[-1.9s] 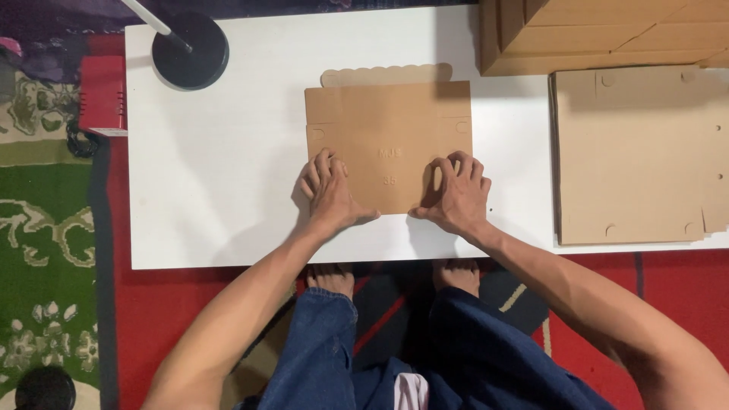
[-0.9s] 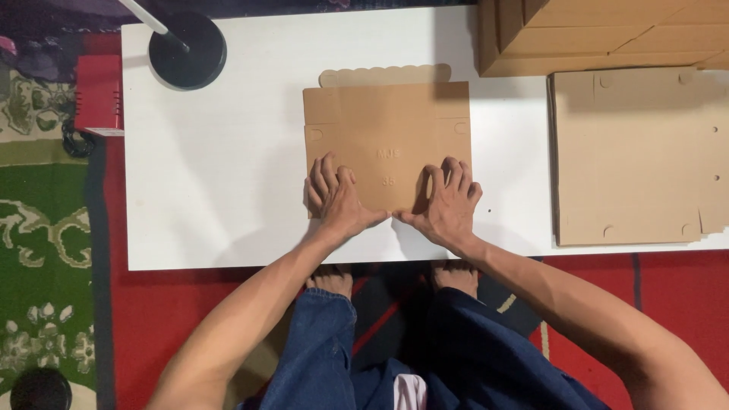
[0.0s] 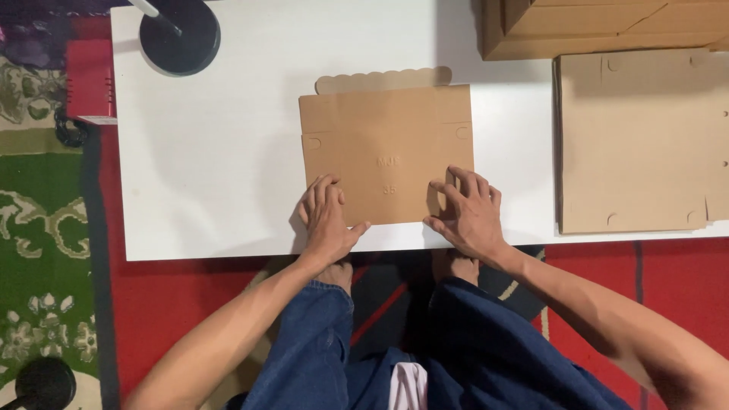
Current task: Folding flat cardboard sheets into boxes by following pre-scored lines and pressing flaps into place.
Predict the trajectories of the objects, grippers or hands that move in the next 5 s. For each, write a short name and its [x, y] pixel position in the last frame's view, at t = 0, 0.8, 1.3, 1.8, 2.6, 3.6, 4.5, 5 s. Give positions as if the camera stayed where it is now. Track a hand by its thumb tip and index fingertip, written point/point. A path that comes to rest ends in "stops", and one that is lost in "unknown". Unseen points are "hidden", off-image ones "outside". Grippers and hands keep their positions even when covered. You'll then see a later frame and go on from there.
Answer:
left hand: [368, 225]/[345, 204] [343, 226]/[328, 201] [357, 225]/[333, 197] [379, 223]/[351, 195] [388, 224]/[355, 171] [356, 226]/[345, 182] [347, 229]/[338, 185] [364, 223]/[341, 185]
right hand: [424, 221]/[432, 187] [441, 220]/[437, 192] [428, 221]/[436, 193] [411, 222]/[435, 194] [398, 224]/[431, 183] [428, 223]/[440, 178] [438, 223]/[443, 181] [423, 223]/[439, 182]

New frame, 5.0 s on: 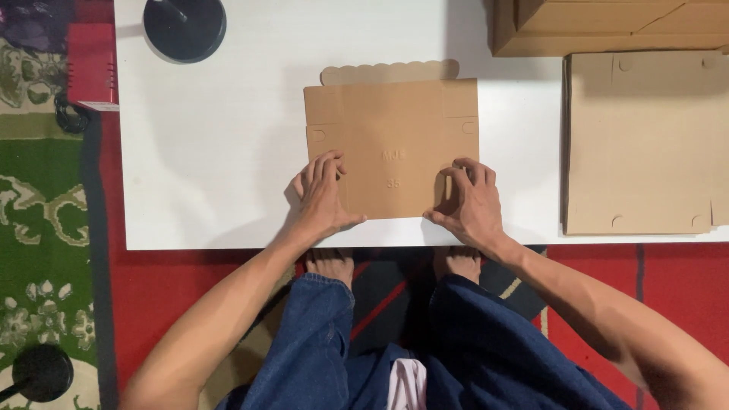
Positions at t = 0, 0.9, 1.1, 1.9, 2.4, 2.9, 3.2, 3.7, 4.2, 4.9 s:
left hand: [366, 215]/[344, 175] [396, 215]/[366, 176] [397, 216]/[366, 177] [371, 218]/[356, 183] [351, 219]/[341, 185] [347, 219]/[339, 183] [348, 220]/[340, 183] [349, 219]/[342, 183] [348, 217]/[342, 181] [365, 217]/[345, 177]
right hand: [427, 216]/[444, 175] [396, 221]/[421, 175] [397, 221]/[418, 177] [420, 217]/[432, 179] [436, 215]/[445, 179] [439, 216]/[448, 181] [419, 218]/[426, 180] [388, 220]/[396, 182] [384, 218]/[396, 182] [431, 213]/[445, 177]

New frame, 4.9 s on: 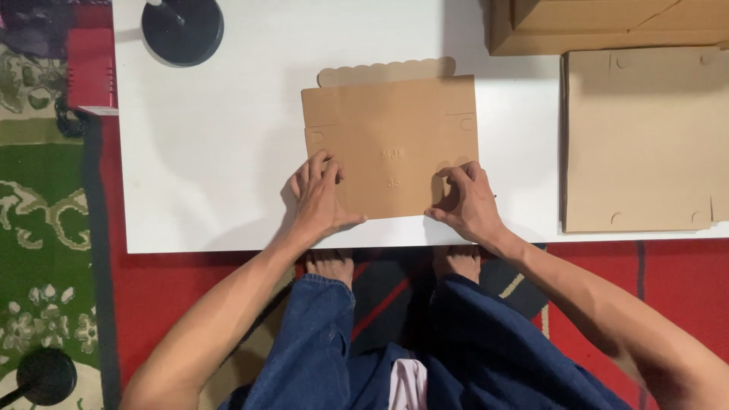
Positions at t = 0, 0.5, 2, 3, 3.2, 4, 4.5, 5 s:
left hand: [363, 219]/[342, 180] [408, 213]/[384, 173] [358, 211]/[331, 178] [346, 214]/[330, 180] [347, 215]/[331, 180] [347, 215]/[332, 181] [348, 216]/[331, 181] [357, 213]/[331, 179]
right hand: [428, 214]/[441, 178] [442, 213]/[443, 177] [444, 213]/[442, 180] [406, 215]/[417, 184] [391, 215]/[407, 186] [413, 217]/[432, 195] [436, 216]/[444, 198] [431, 216]/[440, 200]

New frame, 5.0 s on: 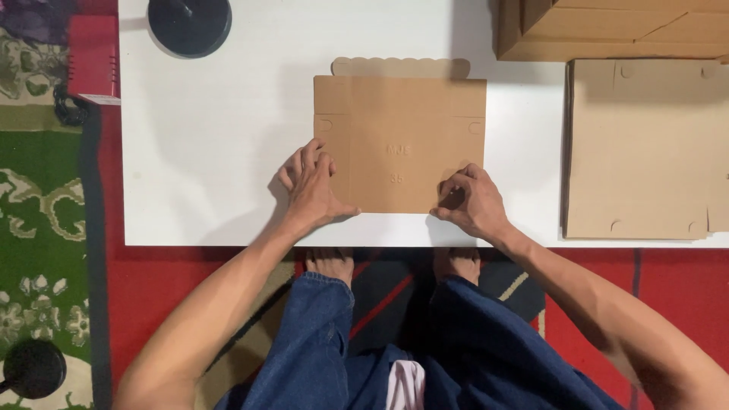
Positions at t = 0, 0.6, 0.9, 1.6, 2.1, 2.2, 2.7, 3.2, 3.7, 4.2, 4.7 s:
left hand: [359, 209]/[335, 173] [387, 209]/[359, 148] [394, 209]/[361, 148] [368, 210]/[343, 161] [351, 207]/[329, 165] [349, 208]/[328, 165] [349, 212]/[328, 160] [362, 216]/[332, 165] [378, 219]/[350, 154] [391, 219]/[351, 150] [392, 221]/[351, 150]
right hand: [434, 214]/[443, 198] [415, 213]/[433, 199] [406, 213]/[428, 199] [426, 213]/[446, 203] [440, 212]/[458, 198] [444, 212]/[459, 197] [448, 211]/[456, 168] [444, 214]/[456, 168] [425, 217]/[446, 167] [405, 220]/[436, 160] [403, 221]/[432, 165]

